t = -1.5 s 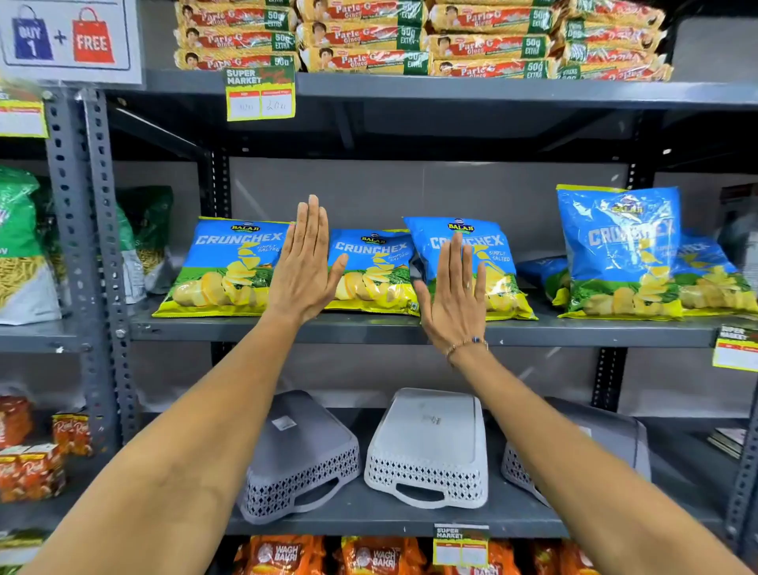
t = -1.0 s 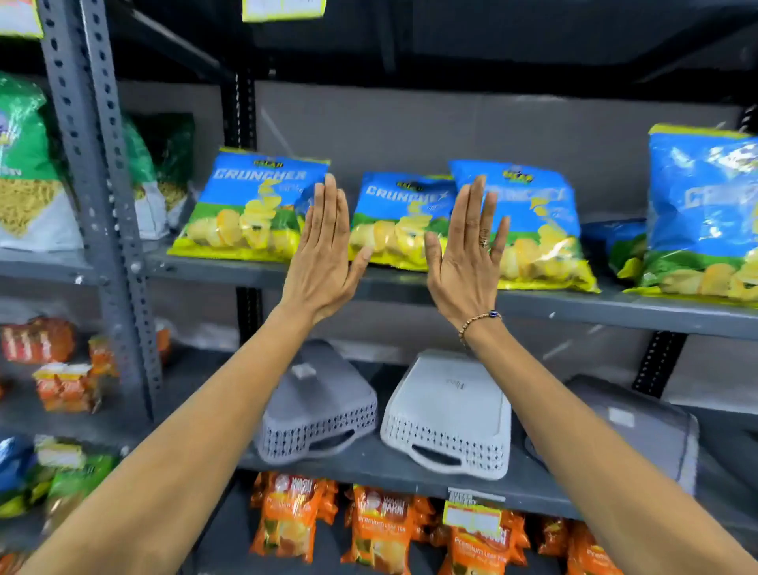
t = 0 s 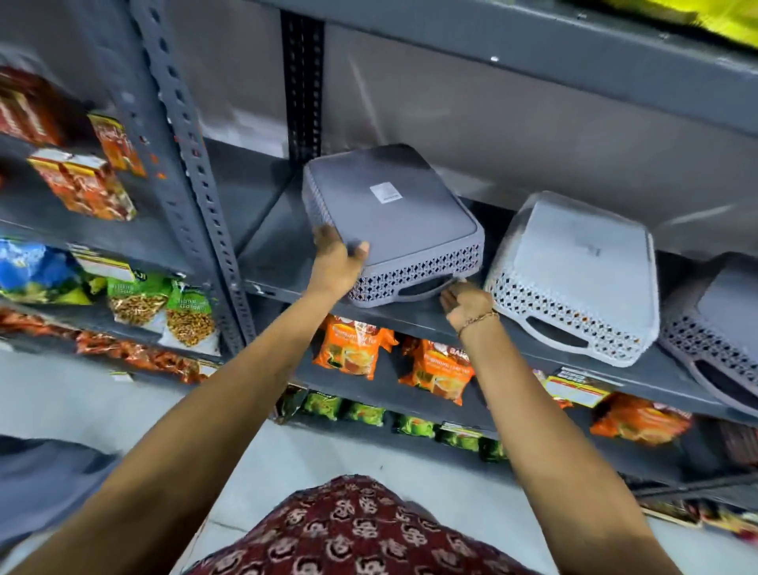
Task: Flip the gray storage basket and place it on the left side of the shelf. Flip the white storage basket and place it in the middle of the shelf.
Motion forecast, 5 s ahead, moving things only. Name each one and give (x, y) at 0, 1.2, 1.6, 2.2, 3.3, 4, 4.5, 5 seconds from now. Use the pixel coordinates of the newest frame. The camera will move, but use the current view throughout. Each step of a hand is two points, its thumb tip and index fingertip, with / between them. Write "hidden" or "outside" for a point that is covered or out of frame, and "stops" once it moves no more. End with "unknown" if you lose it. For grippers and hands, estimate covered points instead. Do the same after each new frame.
gray storage basket: (393, 223) (367, 212) (372, 210) (381, 222) (313, 211) stops
white storage basket: (574, 277) (574, 277) (574, 277) (574, 277) (582, 277) (643, 235) (593, 247) (572, 258)
left hand: (362, 248)/(346, 221) (317, 247)/(310, 251) (385, 263)/(377, 254) (316, 254)/(318, 260) (596, 353)/(602, 288) (649, 318)/(603, 254) (573, 270)/(566, 280) (608, 281)/(574, 253)
right hand: (453, 288)/(449, 280) (458, 233)/(447, 219) (435, 249)/(429, 242) (394, 271)/(396, 275) (668, 363)/(669, 362) (709, 324)/(686, 314) (719, 305)/(695, 284) (683, 305)/(647, 286)

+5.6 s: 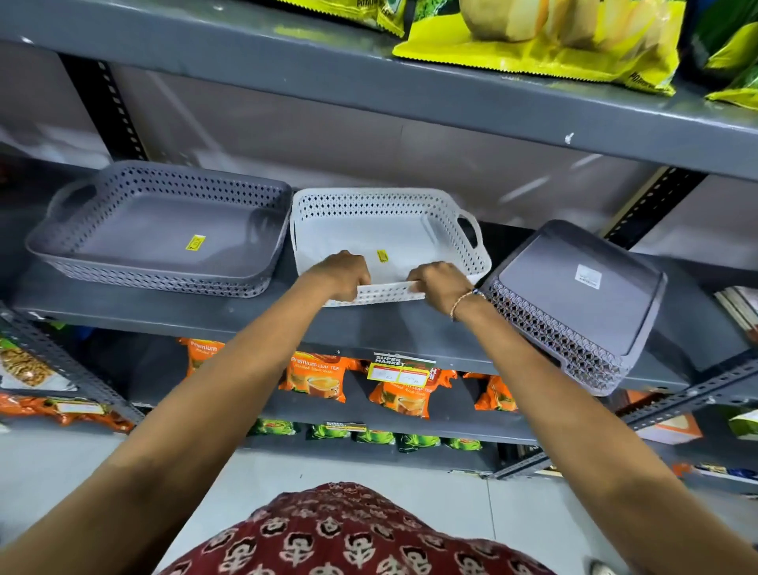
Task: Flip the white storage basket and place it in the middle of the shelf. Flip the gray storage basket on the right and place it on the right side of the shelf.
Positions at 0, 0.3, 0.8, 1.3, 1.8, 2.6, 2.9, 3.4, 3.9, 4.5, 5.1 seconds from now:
white storage basket: (386, 244) (382, 249) (377, 255) (377, 255) (377, 255) (377, 255) (377, 255) (377, 255) (388, 256) (389, 249) (389, 265)
gray storage basket: (574, 303) (574, 303) (574, 303) (547, 295) (580, 221) (534, 264) (540, 265) (548, 277) (562, 281) (563, 278) (573, 288)
left hand: (350, 296)/(359, 293) (344, 297)/(354, 291) (432, 284)/(430, 257) (540, 363)/(570, 284) (611, 316)/(569, 252) (558, 287)/(523, 275) (593, 330)/(573, 320) (552, 336)/(550, 319) (441, 327)/(439, 298) (430, 307)/(436, 298) (432, 323)/(439, 311)
right hand: (419, 288)/(409, 287) (397, 296)/(396, 294) (464, 273)/(456, 271) (629, 380)/(625, 382) (707, 296)/(692, 285) (627, 320)/(619, 314) (614, 324)/(609, 320) (589, 340)/(590, 338) (553, 335)/(548, 323) (543, 323)/(534, 311) (552, 340)/(542, 325)

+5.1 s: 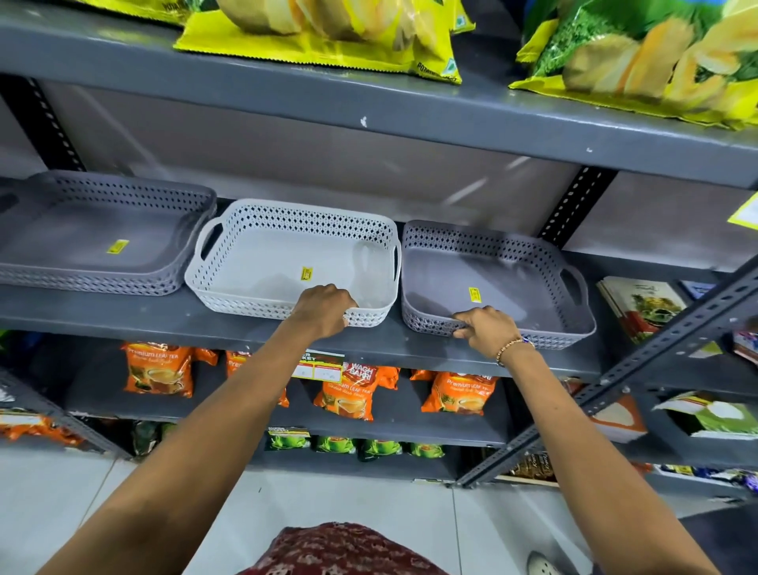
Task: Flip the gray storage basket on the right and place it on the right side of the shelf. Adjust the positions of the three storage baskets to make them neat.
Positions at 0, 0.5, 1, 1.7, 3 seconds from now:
gray storage basket: (97, 232) (97, 232) (97, 232) (145, 238) (149, 236)
white storage basket: (296, 262) (297, 262) (280, 262) (283, 259) (273, 262)
left hand: (339, 317)/(350, 306) (342, 320)/(351, 306) (210, 259)/(203, 231) (133, 289)/(153, 285) (136, 299)/(147, 278)
right hand: (457, 331)/(453, 318) (444, 337)/(448, 323) (256, 273)/(262, 276) (230, 302)/(238, 287) (208, 308)/(229, 285)

